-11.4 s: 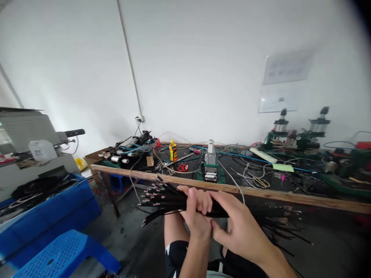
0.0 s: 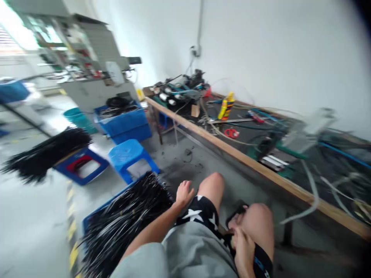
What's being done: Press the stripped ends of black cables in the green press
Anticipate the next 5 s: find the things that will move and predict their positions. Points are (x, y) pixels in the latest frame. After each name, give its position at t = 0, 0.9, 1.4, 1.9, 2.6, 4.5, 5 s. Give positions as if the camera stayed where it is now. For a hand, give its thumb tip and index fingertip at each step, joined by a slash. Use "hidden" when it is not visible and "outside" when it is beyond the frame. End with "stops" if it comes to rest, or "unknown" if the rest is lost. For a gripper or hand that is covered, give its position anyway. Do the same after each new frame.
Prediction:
bundle of black cables: hidden hidden (122, 235) (174, 204) (217, 215) hidden hidden
left hand: (194, 198)/(194, 191) (145, 226)/(141, 223) (138, 223)/(134, 224) (166, 216)/(173, 200) (170, 224)/(181, 204) unknown
right hand: (229, 219)/(228, 223) (213, 219)/(217, 225) (196, 214)/(199, 217) (172, 197)/(172, 187) (271, 210)/(272, 212) unknown

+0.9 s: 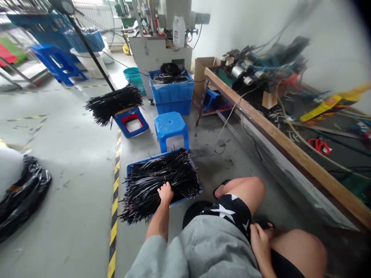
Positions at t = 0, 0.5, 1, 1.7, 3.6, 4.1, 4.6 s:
bundle of black cables: hidden (160, 191) (236, 198) (290, 238) hidden hidden (255, 208)
left hand: (174, 191)/(170, 186) (174, 188)/(170, 187) (215, 202)/(223, 189) (220, 212)/(234, 199) unknown
right hand: (250, 225)/(251, 231) (239, 212)/(237, 215) (262, 199)/(248, 182) outside unknown

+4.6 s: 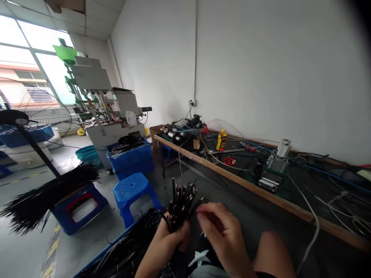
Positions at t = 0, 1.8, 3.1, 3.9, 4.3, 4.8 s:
bundle of black cables: (177, 220) (192, 246) (200, 241) (200, 233) (200, 229) (203, 235)
left hand: (188, 222)/(184, 239) (204, 234)/(203, 251) (215, 230)/(207, 248) unknown
right hand: (192, 217)/(191, 216) (213, 212)/(209, 219) (216, 205)/(212, 209) (202, 225)/(203, 234) (226, 209)/(225, 213) (224, 231)/(209, 235)

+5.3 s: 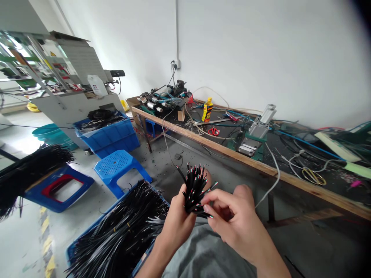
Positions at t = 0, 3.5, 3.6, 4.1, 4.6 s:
bundle of black cables: (187, 202) (227, 204) (211, 209) (207, 209) (209, 211)
left hand: (198, 204)/(202, 192) (233, 207)/(230, 193) (231, 210)/(232, 193) (227, 210)/(228, 185) (231, 205)/(233, 195)
right hand: (205, 210)/(199, 213) (253, 212)/(246, 216) (255, 210)/(248, 218) (251, 213)/(242, 208) (242, 210)/(235, 207)

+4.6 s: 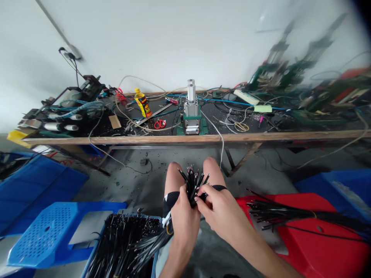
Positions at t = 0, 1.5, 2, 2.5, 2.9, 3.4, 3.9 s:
bundle of black cables: (176, 219) (173, 221) (174, 221) (174, 224) stops
left hand: (193, 197)/(193, 185) (193, 194)/(188, 182) (194, 196)/(193, 186) (195, 196)/(196, 187) (192, 200)/(193, 186) (194, 206)/(198, 193) (195, 207)/(196, 190)
right hand: (200, 199)/(195, 199) (198, 193)/(193, 200) (195, 191)/(195, 193) (193, 189)/(197, 197) (198, 185)/(203, 197) (191, 186)/(195, 189) (193, 181)/(196, 188)

